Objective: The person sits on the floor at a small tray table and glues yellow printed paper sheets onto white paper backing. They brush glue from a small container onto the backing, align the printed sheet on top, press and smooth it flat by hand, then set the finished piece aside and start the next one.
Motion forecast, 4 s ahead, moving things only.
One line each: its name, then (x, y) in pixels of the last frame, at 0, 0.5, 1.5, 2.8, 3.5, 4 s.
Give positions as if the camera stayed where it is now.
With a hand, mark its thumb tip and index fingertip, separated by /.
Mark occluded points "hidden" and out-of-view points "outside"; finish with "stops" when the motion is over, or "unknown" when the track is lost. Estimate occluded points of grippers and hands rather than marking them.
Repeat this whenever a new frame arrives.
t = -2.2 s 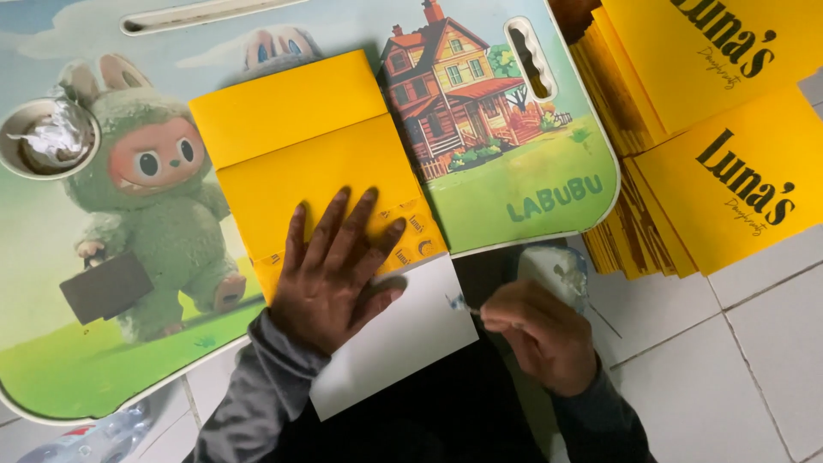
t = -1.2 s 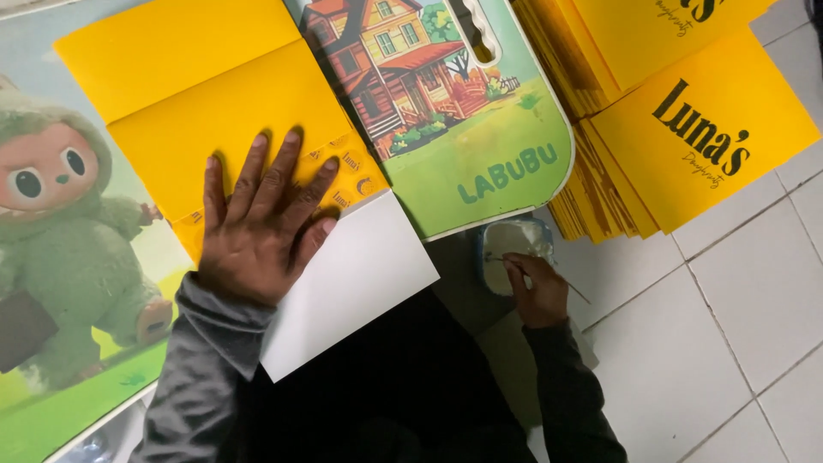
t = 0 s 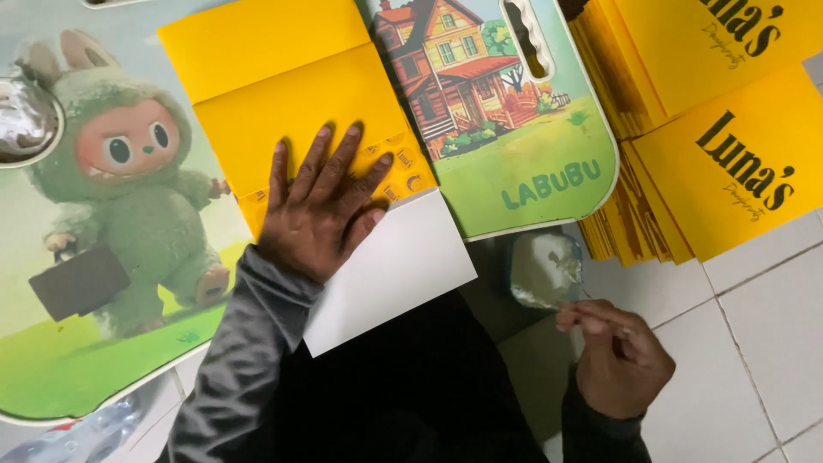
small glue brush: (563, 307) (475, 299) (450, 306) (366, 343) (402, 335) (424, 327)
right hand: (582, 317)/(583, 310) (489, 319)/(492, 307) (465, 339)/(462, 323) (385, 374)/(378, 365) (411, 374)/(404, 367) (449, 368)/(443, 354)

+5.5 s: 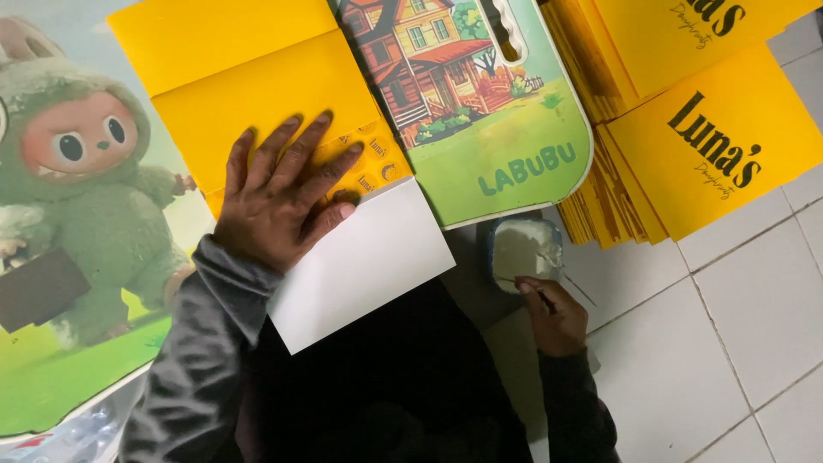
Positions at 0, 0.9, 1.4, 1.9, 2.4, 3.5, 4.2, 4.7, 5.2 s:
yellow Luna's paper bag: (285, 154) (322, 154) (321, 151) (326, 154) (318, 151) (290, 160) (285, 137) (294, 138) (307, 127)
small glue brush: (517, 282) (277, 329) (218, 338) (194, 307) (230, 345) (467, 359) (388, 191) (610, 264) (566, 299)
left hand: (356, 210)/(356, 152) (347, 229)/(358, 163) (349, 219)/(358, 166) (339, 215)/(358, 166) (334, 186)/(354, 167) (251, 95)/(308, 118) (348, 237)/(357, 186) (348, 241)/(374, 219) (338, 241)/(333, 225)
right hand: (525, 289)/(524, 281) (339, 306)/(324, 303) (293, 307)/(277, 303) (274, 285)/(258, 275) (293, 319)/(277, 314) (495, 308)/(489, 312) (451, 146)/(426, 158) (635, 290)/(632, 276) (558, 331)/(564, 316)

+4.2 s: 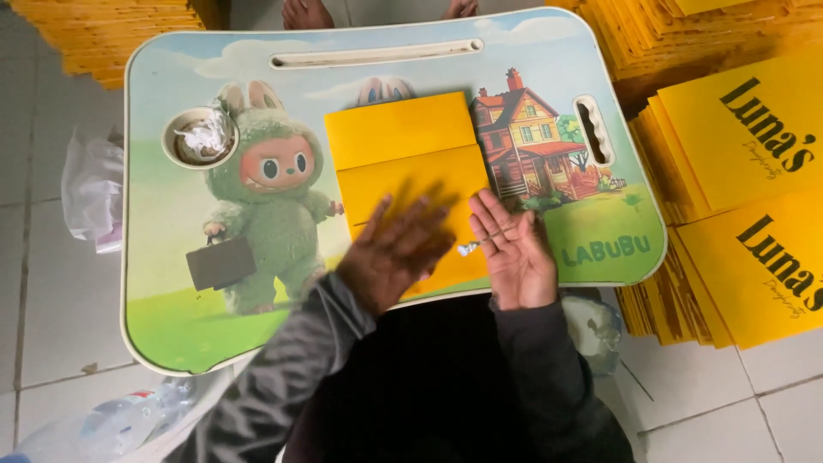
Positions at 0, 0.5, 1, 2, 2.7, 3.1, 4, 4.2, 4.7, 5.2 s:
yellow Luna's paper bag: (411, 193) (417, 194) (432, 188) (420, 193) (421, 191) (418, 193) (416, 194) (418, 196) (417, 202) (409, 205)
small glue brush: (489, 239) (665, 342) (617, 380) hidden hidden (580, 378) hidden hidden hidden hidden
left hand: (443, 274)/(459, 235) (440, 278)/(464, 264) (435, 275)/(434, 262) (370, 232)/(373, 196) (380, 231)/(377, 192) (381, 229)/(380, 195) (397, 245)/(408, 215) (451, 256)/(459, 218) (411, 281)/(389, 231) (458, 313)/(450, 256)
right hand: (534, 216)/(514, 222) (691, 372)/(687, 359) (607, 414)/(614, 400) (378, 344)/(375, 288) (389, 318)/(373, 295) (382, 303)/(368, 289) (473, 257)/(463, 213) (472, 261)/(467, 213) (468, 268)/(470, 218) (468, 272)/(458, 248)

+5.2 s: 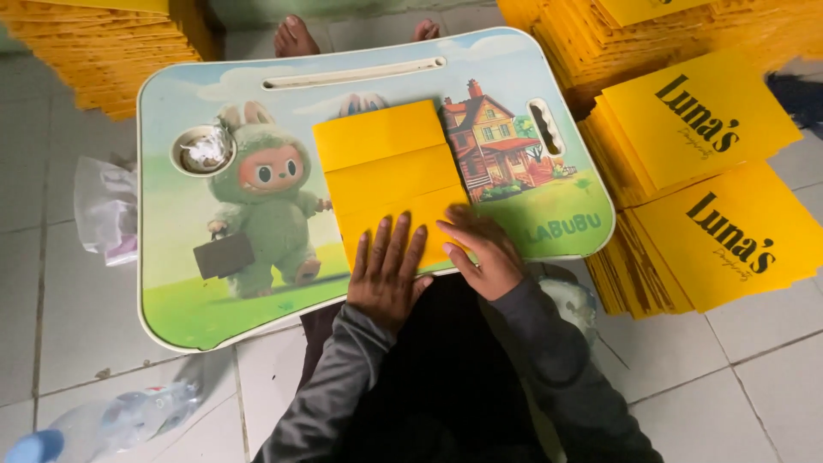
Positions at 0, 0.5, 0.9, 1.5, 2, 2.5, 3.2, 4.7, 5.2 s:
yellow Luna's paper bag: (392, 190) (424, 170) (448, 184) (448, 184) (448, 184) (448, 184) (400, 170) (399, 176) (405, 176)
pink tissue pack: (108, 212) (108, 212) (108, 212) (108, 212) (83, 255) (109, 270) (99, 277) stops
white tissue: hidden hidden hidden hidden hidden (124, 205) (436, 205) (315, 168) (320, 236)
left hand: (438, 280)/(428, 228) (406, 285)/(408, 253) (213, 368)/(217, 364) (165, 317)/(166, 305) (143, 323)/(127, 311) (164, 309)/(142, 305) (404, 268)/(387, 224) (415, 260)/(424, 234) (418, 265)/(427, 244)
right hand: (448, 246)/(438, 224) (440, 265)/(441, 261) (283, 392)/(268, 392) (188, 240)/(168, 228) (145, 278)/(140, 276) (183, 238)/(163, 225) (465, 192)/(456, 175) (331, 206)/(302, 180) (350, 267)/(326, 257)

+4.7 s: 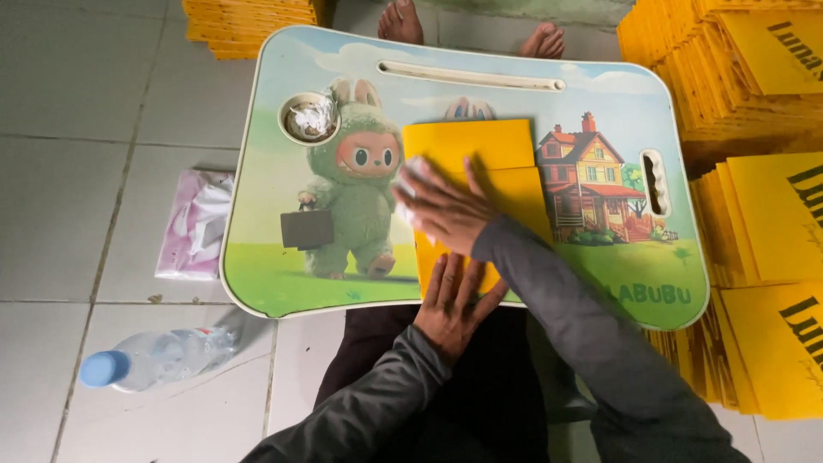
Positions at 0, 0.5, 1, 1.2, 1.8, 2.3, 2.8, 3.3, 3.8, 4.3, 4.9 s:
yellow Luna's paper bag: (478, 208) (479, 207) (464, 209) (461, 215) (461, 214) (468, 209) (472, 212) (467, 210) (572, 248) (518, 302) (564, 323)
white tissue: (411, 186) (405, 255) (518, 186) (530, 249) (523, 212) (530, 140) (527, 128) (566, 254) (589, 409) hidden hidden
left hand: (491, 300)/(508, 278) (483, 302)/(498, 284) (483, 287)/(516, 264) (488, 285)/(517, 260) (492, 284)/(517, 259) (499, 299)/(517, 265) (509, 323)/(516, 263) (517, 319)/(515, 240) (529, 324)/(536, 294) (475, 328)/(485, 312) (523, 357)/(527, 315)
right hand: (417, 226)/(396, 195) (430, 293)/(403, 275) (501, 239)/(500, 197) (517, 295)/(514, 249) (514, 249)/(501, 216) (518, 173)/(509, 148) (535, 129)/(527, 117) (539, 257)/(549, 241) (606, 382)/(603, 336) (592, 389)/(587, 353) (635, 409)/(658, 372)

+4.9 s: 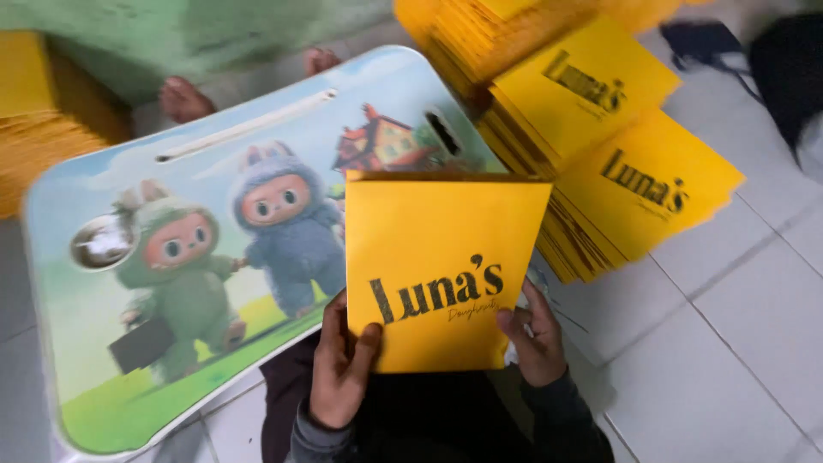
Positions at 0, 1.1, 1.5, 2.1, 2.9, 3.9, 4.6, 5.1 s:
yellow Luna's paper bag: (437, 273) (692, 348) stops
white tissue: hidden hidden (652, 258) (583, 256) (450, 253) hidden (424, 289) (466, 292)
yellow Luna's paper bag: (649, 186) (649, 186) (643, 180) (639, 179) (354, 228) (325, 245) (339, 244) (315, 243)
left hand: (374, 329)/(367, 290) (569, 259)/(573, 250) (614, 222)/(611, 194) (600, 241)/(614, 211) (364, 307)/(388, 288) (300, 280)/(267, 196) (276, 207)/(248, 183) (158, 233)/(212, 215)
right hand: (506, 316)/(517, 274) (713, 420)/(717, 411) (643, 243)/(667, 242) (651, 237)/(673, 240) (424, 250)/(437, 203) (397, 312)/(386, 292) (388, 304)/(416, 225) (436, 297)/(455, 245)

